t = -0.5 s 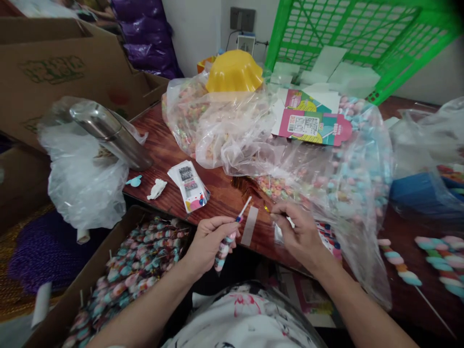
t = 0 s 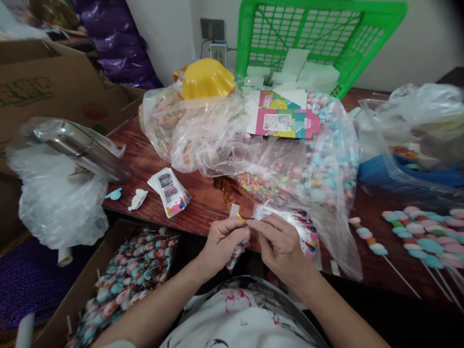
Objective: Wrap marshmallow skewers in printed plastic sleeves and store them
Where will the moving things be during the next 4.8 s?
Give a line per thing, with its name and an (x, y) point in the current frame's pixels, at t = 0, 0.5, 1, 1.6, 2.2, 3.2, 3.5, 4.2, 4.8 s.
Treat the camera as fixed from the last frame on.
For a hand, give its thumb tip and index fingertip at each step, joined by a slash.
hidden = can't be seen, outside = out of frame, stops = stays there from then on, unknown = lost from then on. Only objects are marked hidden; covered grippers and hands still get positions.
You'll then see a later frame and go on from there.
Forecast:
wrapped marshmallow skewer: (237, 251) (252, 251) (266, 247) (266, 287) (269, 297) (299, 218) (295, 245) (161, 262) hidden
gold twist tie: (241, 218) (259, 222) (269, 231) (291, 265) (302, 291) (302, 252) (305, 237) hidden hidden
left hand: (248, 229)/(249, 237) (266, 227)/(258, 241) (275, 240)/(273, 252) (303, 286)/(287, 286) (323, 323)/(299, 317) (302, 243)/(315, 250) (298, 231)/(305, 208) (162, 264)/(164, 271) (288, 244)/(298, 243)
right hand: (262, 230)/(245, 223) (268, 240)/(267, 234) (276, 242)/(276, 253) (310, 287)/(292, 290) (319, 326)/(298, 319) (309, 249)/(311, 261) (311, 236)/(311, 248) (269, 295)/(256, 288) (397, 263)/(392, 258)

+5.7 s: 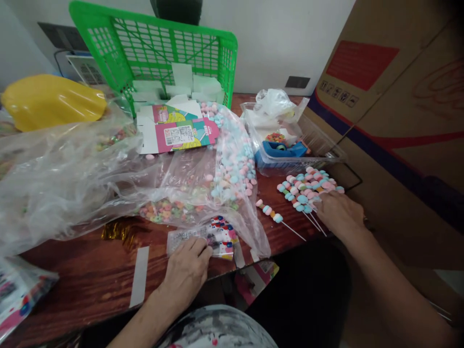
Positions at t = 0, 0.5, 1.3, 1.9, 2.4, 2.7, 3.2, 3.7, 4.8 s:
pink and white marshmallow skewer: hidden (324, 189) (261, 248) (235, 252) (231, 252) (233, 258) (227, 262) (220, 270) (219, 275)
printed plastic sleeve: (203, 242) (207, 240) (205, 244) (208, 248) (205, 250) (208, 251) (205, 261) (209, 270) (210, 274)
left hand: (203, 254)/(211, 254) (202, 246)/(203, 256) (202, 251)/(202, 253) (205, 256)/(206, 258) (204, 256)/(202, 260) (206, 258)/(202, 263) (215, 270)/(220, 250) (231, 283)/(220, 271) (237, 291)/(226, 276)
right hand: (318, 202)/(320, 204) (327, 202)/(323, 201) (299, 254)/(289, 253) (276, 254)/(266, 258) (276, 252)/(261, 252) (277, 263)/(258, 260) (268, 261)/(250, 260) (256, 263)/(242, 267) (250, 275)/(244, 279)

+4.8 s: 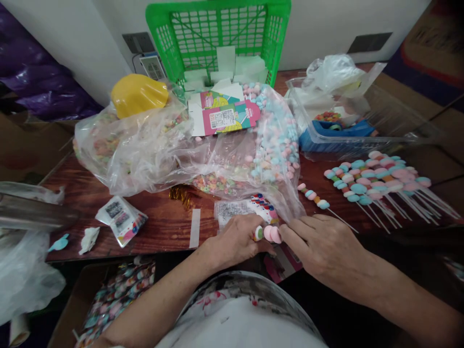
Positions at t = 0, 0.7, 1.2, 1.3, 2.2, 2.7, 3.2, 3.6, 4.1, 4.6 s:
pink and white marshmallow skewer: (261, 233) (257, 233) (255, 236) (255, 234) (259, 239) (264, 235) (265, 233) (263, 235) (253, 237) (253, 240)
left hand: (275, 252)/(265, 239) (253, 252)/(246, 247) (243, 238)/(245, 238) (242, 237)/(244, 235) (268, 273)/(258, 257) (259, 251)/(245, 242) (265, 250)/(249, 240) (267, 256)/(251, 242) (271, 261)/(260, 241) (276, 260)/(265, 252)
right hand: (292, 238)/(285, 240) (294, 232)/(281, 231) (294, 235)/(283, 241) (296, 233)/(286, 240) (300, 246)/(286, 242) (306, 245)/(290, 241) (313, 241)/(294, 238) (310, 244)/(291, 240) (288, 242)/(275, 240) (273, 246)/(266, 247)

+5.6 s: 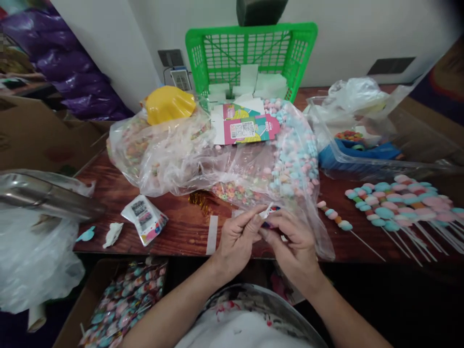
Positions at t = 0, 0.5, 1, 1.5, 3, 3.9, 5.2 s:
pink and white marshmallow skewer: (260, 230) (233, 264) (208, 298) (190, 273) (167, 264) (176, 267) (238, 273)
printed plastic sleeve: (260, 230) (233, 264) (208, 298) (190, 273) (167, 264) (176, 267) (238, 273)
gold twist tie: hidden hidden hidden hidden (215, 202) (214, 211) (280, 234)
left hand: (257, 218)/(262, 206) (243, 235)/(241, 250) (234, 274)/(232, 289) (213, 248)/(209, 259) (177, 236)/(183, 242) (184, 235)/(189, 241) (259, 249)/(259, 258)
right hand: (268, 226)/(264, 223) (249, 228)/(243, 235) (247, 263)/(234, 264) (224, 240)/(210, 238) (224, 199)/(220, 201) (217, 215)/(217, 218) (276, 235)/(270, 243)

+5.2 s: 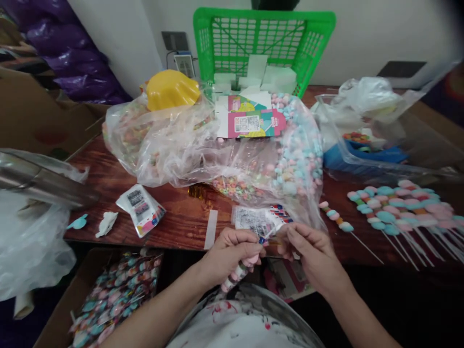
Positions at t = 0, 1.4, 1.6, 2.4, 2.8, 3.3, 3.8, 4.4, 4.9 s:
pink and white marshmallow skewer: (241, 270) (255, 271) (263, 257) (264, 301) (257, 308) (280, 232) (269, 240) (255, 252) (114, 313)
printed plastic sleeve: (241, 270) (255, 271) (263, 257) (264, 301) (257, 308) (280, 232) (269, 240) (255, 252) (114, 313)
gold twist tie: (286, 232) (263, 233) (272, 239) (296, 283) hidden hidden hidden (263, 245) hidden
left hand: (264, 246)/(263, 256) (274, 242)/(266, 258) (276, 239)/(267, 259) (303, 308)/(292, 308) (303, 343)/(292, 332) (299, 257)/(293, 253) (302, 224)/(308, 207) (259, 253)/(264, 254) (115, 338)/(132, 312)
right hand: (282, 233)/(275, 241) (283, 247)/(270, 237) (281, 251)/(280, 242) (323, 311)/(304, 308) (310, 330)/(298, 327) (305, 247)/(296, 251) unknown

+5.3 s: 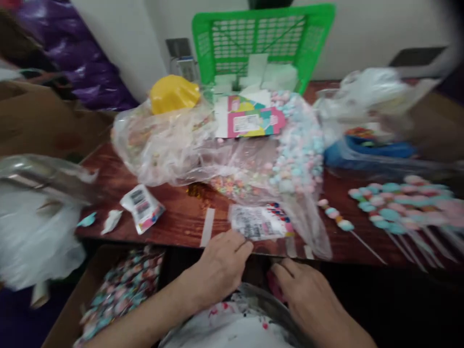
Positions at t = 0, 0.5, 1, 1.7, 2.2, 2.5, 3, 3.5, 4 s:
blue and pink marshmallow skewer: hidden hidden (421, 213) hidden hidden hidden (305, 245) (304, 239) (299, 245)
left hand: (237, 258)/(246, 253) (265, 227)/(272, 225) (266, 228)/(270, 232) (261, 231)/(265, 235) (261, 231)/(265, 236) (261, 227)/(260, 232) (263, 227)/(261, 230) (264, 230)/(262, 235) (265, 232)/(264, 238)
right hand: (291, 284)/(272, 274) (381, 248)/(377, 251) (413, 230)/(410, 230) unknown

